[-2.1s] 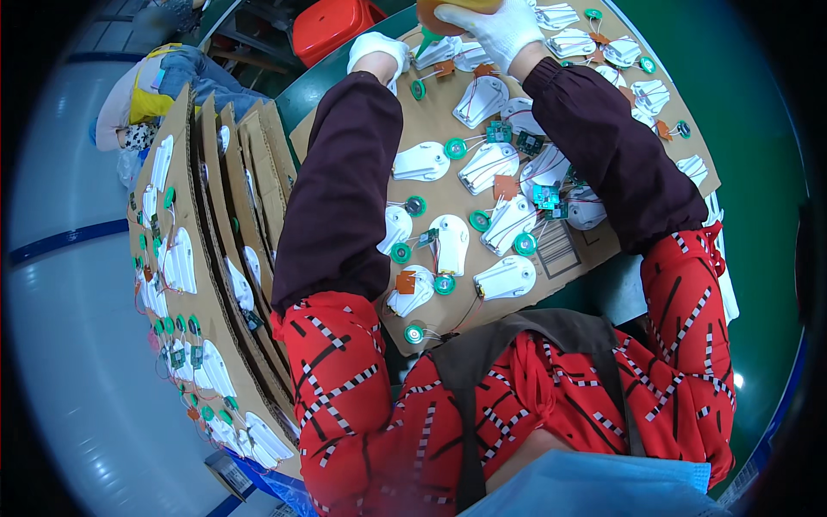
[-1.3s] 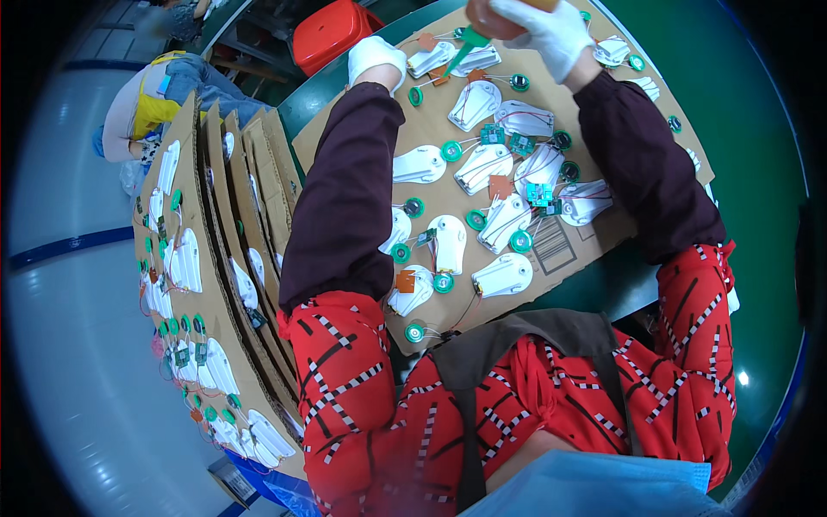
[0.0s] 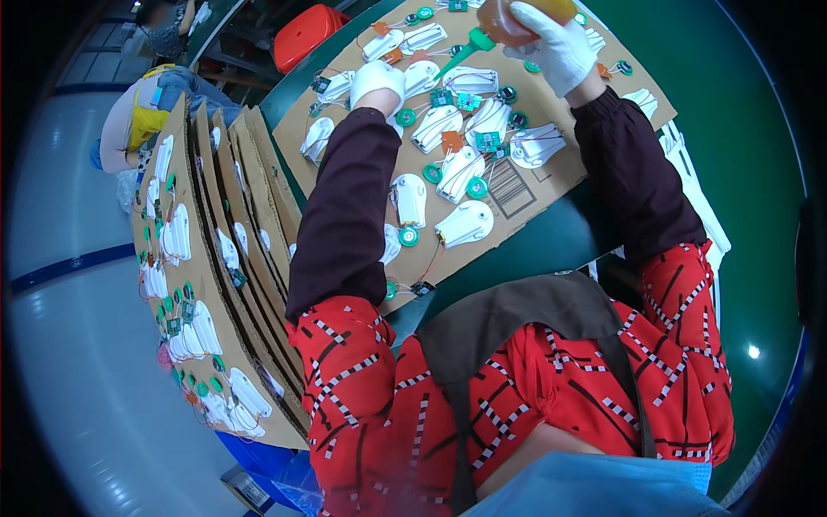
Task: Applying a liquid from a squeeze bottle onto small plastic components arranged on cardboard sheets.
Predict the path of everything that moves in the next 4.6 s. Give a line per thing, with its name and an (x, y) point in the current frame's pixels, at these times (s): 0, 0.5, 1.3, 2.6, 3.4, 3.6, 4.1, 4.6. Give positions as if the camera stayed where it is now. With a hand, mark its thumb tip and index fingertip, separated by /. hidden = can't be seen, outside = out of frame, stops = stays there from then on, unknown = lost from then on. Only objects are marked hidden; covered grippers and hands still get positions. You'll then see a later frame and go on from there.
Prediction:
amber squeeze bottle with green nozzle: (519, 16) (426, 28) (431, 41) (435, 33) (430, 37) (426, 38) (431, 44) (434, 44)
right hand: (520, 5)/(517, 2) (412, 35)/outside (417, 62)/(429, 17) (424, 37)/(433, 4) (414, 52)/(431, 8) (411, 54)/(426, 9) (417, 62)/(431, 15) (419, 55)/(428, 17)

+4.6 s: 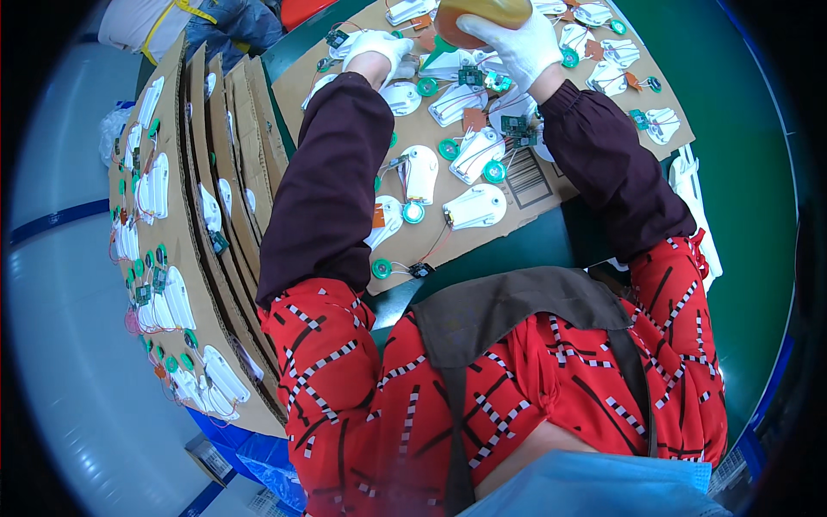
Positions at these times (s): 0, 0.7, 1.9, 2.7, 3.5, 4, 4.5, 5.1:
amber squeeze bottle with green nozzle: (478, 16) (480, 9) outside outside outside outside (642, 15) (700, 132)
left hand: (404, 45)/(397, 48) (408, 46)/(402, 52) (447, 14)/(441, 11) (468, 10)/outside (472, 13)/outside (469, 18)/outside (467, 18)/outside (424, 17)/(428, 7)
right hand: (461, 23)/outside outside outside outside outside outside (633, 11)/outside (707, 137)/(698, 113)

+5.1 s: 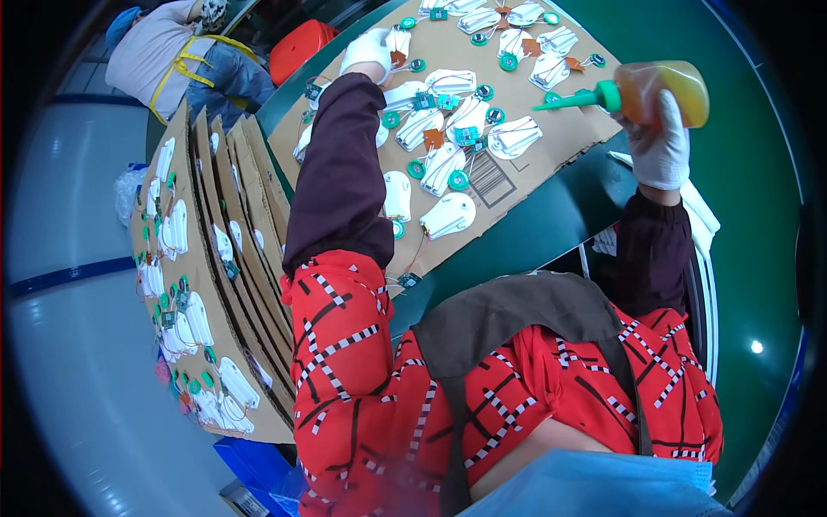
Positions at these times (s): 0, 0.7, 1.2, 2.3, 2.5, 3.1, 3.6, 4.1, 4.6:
amber squeeze bottle with green nozzle: (656, 94) (662, 104) (589, 91) (446, 98) (435, 100) (444, 107) (435, 105) (447, 110) (457, 113)
left hand: (383, 49)/(387, 39) (338, 49)/(332, 41) (420, 135)/(408, 125) (392, 127)/(388, 124) stops
right hand: (663, 97)/(652, 75) (669, 106)/(660, 85) (597, 95)/(594, 69) (439, 100)/(449, 54) (433, 99)/(447, 46) (444, 106)/(454, 56) (434, 99)/(445, 50) (437, 115)/(451, 63) (445, 124)/(458, 77)

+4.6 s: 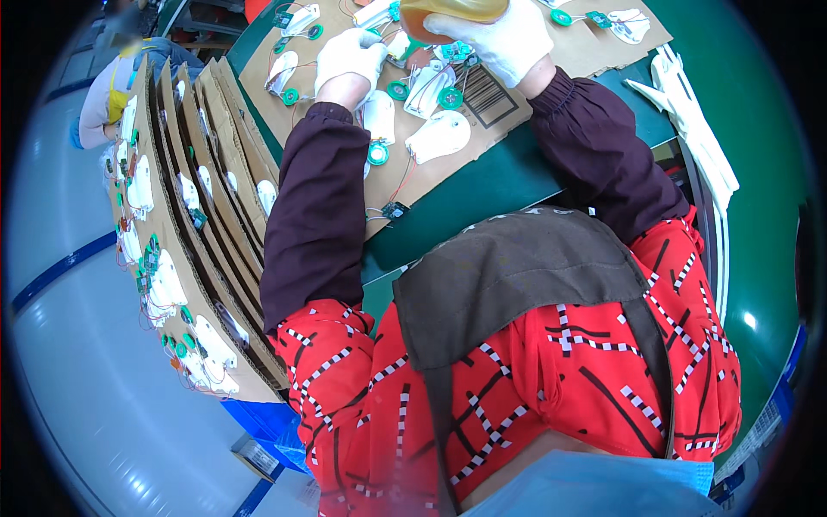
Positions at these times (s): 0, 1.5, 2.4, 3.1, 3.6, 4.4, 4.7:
amber squeeze bottle with green nozzle: (446, 14) outside outside outside outside outside (667, 26)
left hand: (378, 47)/(371, 42) outside outside outside outside outside outside
right hand: (430, 25)/outside outside outside outside outside outside (673, 26)/(669, 11)

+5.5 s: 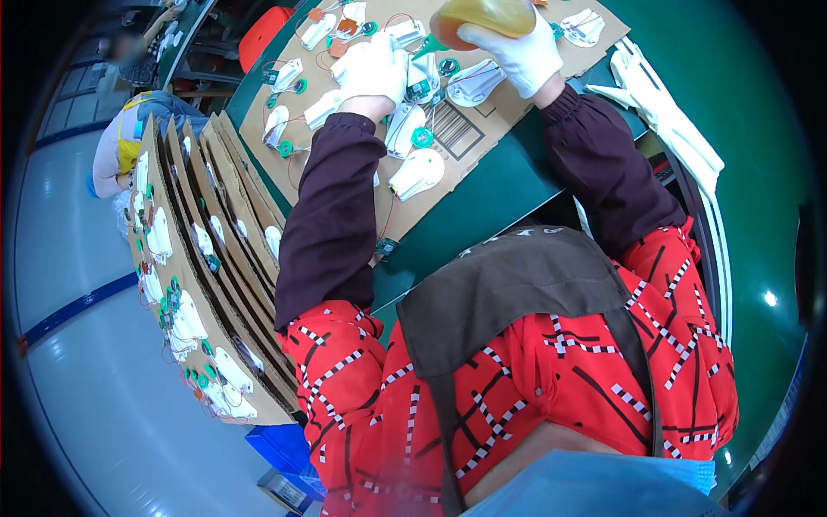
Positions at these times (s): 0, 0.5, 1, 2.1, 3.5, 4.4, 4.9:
amber squeeze bottle with green nozzle: (481, 19) (465, 19) (464, 21) (649, 21) (501, 71) (449, 88) (433, 86)
left hand: (398, 52)/(388, 47) (425, 66)/(397, 44) (425, 61)/(395, 43) (413, 59)/(395, 47) (395, 130)/(383, 128) (380, 140)/(377, 142) (381, 139)/(377, 142)
right hand: (464, 33)/outside (452, 33)/outside (448, 33)/outside (654, 16)/(641, 1) (494, 88)/(497, 59) (431, 120)/(437, 59) (414, 114)/(422, 55)

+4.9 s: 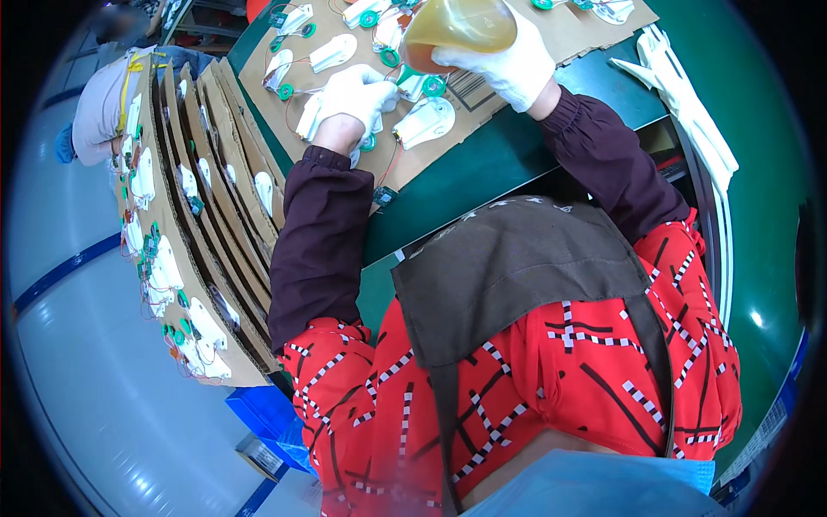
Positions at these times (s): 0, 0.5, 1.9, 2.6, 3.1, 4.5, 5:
amber squeeze bottle with green nozzle: (457, 31) (470, 36) (589, 45) (491, 44) (567, 39) (602, 16) (594, 11)
left hand: (391, 89)/(387, 92) (391, 90)/(387, 93) (371, 27)/(376, 16) (395, 76)/(383, 75) (367, 57)/(355, 50) (501, 19)/(487, 9) (518, 35)/outside
right hand: (434, 56)/(448, 1) (444, 67)/(461, 6) (584, 55)/(590, 24) (473, 67)/(483, 39) (570, 46)/(565, 16) (582, 26)/(601, 4) (566, 25)/outside

